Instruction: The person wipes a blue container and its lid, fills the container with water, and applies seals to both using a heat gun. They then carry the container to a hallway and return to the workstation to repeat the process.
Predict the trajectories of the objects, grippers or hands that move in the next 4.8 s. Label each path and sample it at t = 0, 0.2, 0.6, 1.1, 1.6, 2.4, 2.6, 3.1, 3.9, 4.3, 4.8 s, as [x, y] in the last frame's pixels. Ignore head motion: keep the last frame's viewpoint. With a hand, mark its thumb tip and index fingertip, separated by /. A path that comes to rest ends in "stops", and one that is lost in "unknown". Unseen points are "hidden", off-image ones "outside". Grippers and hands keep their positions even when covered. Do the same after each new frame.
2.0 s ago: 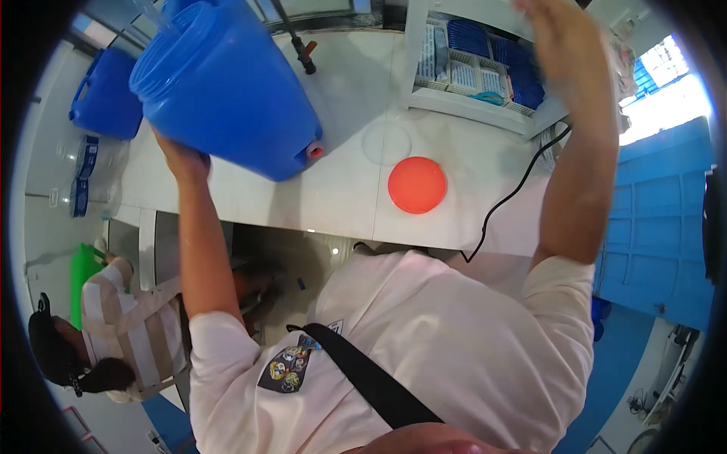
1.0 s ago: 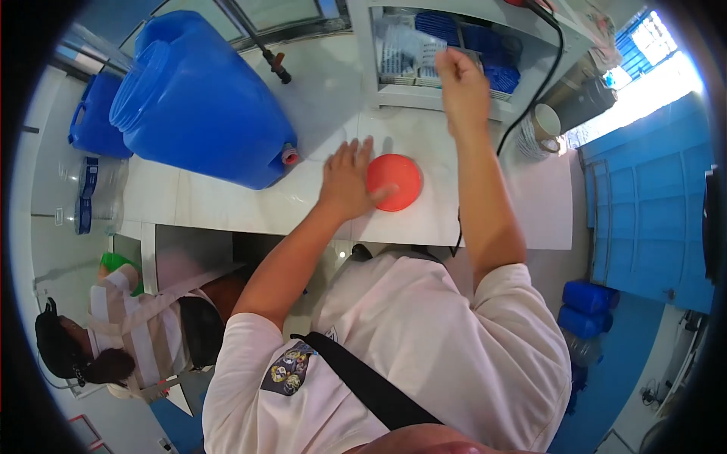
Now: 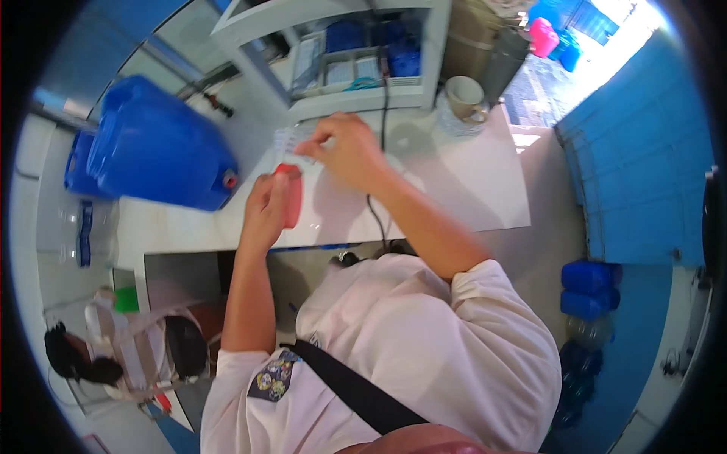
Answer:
red round lid: [290, 195] [297, 194] [287, 177] [277, 153] [299, 177] [261, 150] [258, 151] [258, 173] [242, 178] [228, 155] [233, 129]
printed plastic seal band: [292, 142] [297, 152] [293, 191] [269, 172] [261, 201] [249, 178] [239, 192] [221, 175] [208, 213] [221, 192] [227, 157]
red and black heat gun: hidden hidden hidden hidden hidden hidden hidden hidden outside [364, 8] [391, 210]
left hand: [282, 176]/[293, 175] [273, 169]/[295, 175] [274, 170]/[280, 168] [245, 175]/[238, 161] [239, 182]/[264, 163] [208, 175]/[215, 150] [200, 178]/[217, 144] [228, 230]/[221, 179] [206, 218]/[210, 173] [188, 192]/[201, 157] [174, 168]/[202, 128]
right hand: [302, 149]/[318, 145] [298, 150]/[311, 151] [286, 167]/[293, 180] [303, 167]/[301, 165] [285, 135]/[282, 140] [269, 171]/[283, 124] [273, 161]/[286, 112] [234, 151]/[221, 110] outside [391, 93]/[357, 50] [404, 243]/[402, 228]

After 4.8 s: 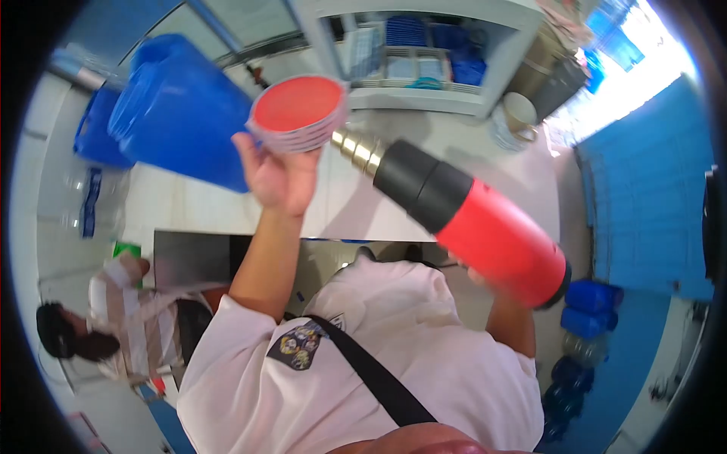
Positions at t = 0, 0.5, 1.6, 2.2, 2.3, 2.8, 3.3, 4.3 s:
red round lid: [298, 108] [290, 111] [286, 131] [299, 153] [299, 153] [289, 102] [281, 106] [333, 174]
printed plastic seal band: [298, 137] [294, 141] [298, 170] [266, 133] [275, 132] [280, 134] [277, 147] [337, 196]
red and black heat gun: [466, 218] [453, 217] [466, 177] [454, 156] [447, 164] [443, 170] [466, 149] [452, 158]
left hand: [230, 140]/[271, 100] [226, 139]/[272, 97] [224, 147]/[263, 115] [224, 121]/[291, 109] [259, 116]/[297, 110] [252, 126]/[272, 93] [245, 129]/[258, 101] [307, 175]/[299, 163]
right hand: [479, 252]/[475, 237] [464, 248]/[456, 238] [475, 240]/[457, 211] [478, 217]/[454, 190] [473, 219]/[448, 197] [463, 228]/[446, 212] [476, 202]/[460, 181] [480, 210]/[455, 180]

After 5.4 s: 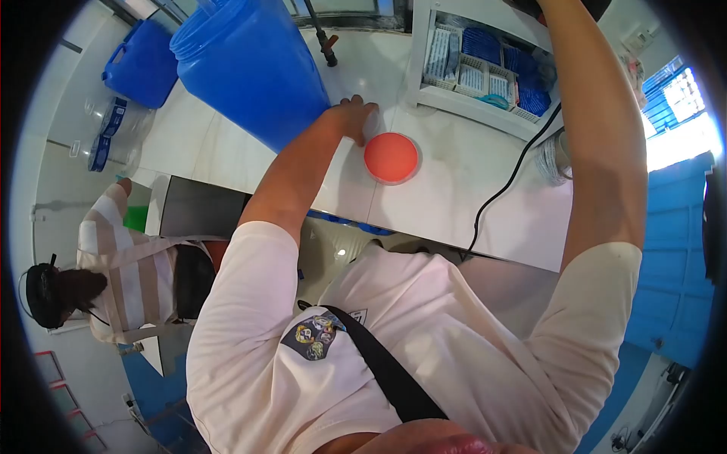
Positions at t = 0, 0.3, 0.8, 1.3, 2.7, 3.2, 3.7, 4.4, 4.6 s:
clear round inner lid: [397, 129] [400, 130] [390, 160] [390, 160] [390, 160] [390, 160] hidden hidden hidden

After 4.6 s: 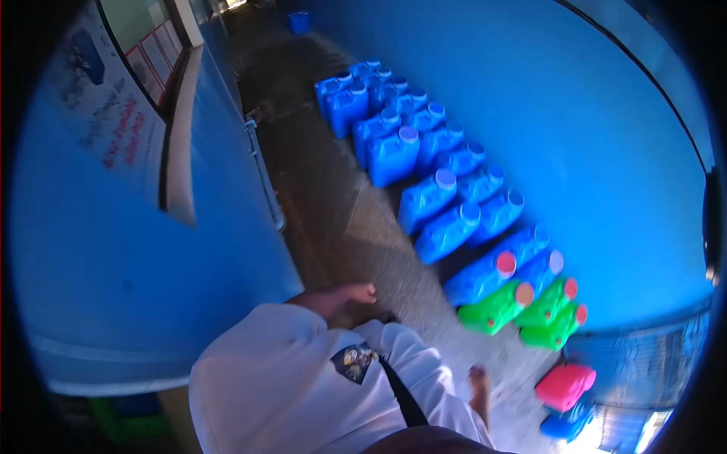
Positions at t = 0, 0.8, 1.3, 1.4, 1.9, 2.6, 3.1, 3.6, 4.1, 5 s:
left hand: [374, 306]/[373, 297] [289, 175]/[281, 179] [261, 107]/[256, 110] [255, 86]/[253, 89] [249, 68]/[246, 73] [243, 36]/[242, 38] [239, 32]/[237, 35] [243, 24]/[243, 26] [258, 12]/[258, 13] [264, 11]/[264, 12]
right hand: [470, 368]/[469, 370] [368, 78]/[370, 79] [329, 89]/[335, 90] [337, 84]/[343, 86] [294, 52]/[297, 54] [285, 45]/[288, 46] [273, 22]/[275, 23] [277, 13]/[279, 14] [290, 12]/[290, 13] [290, 6]/[290, 8]

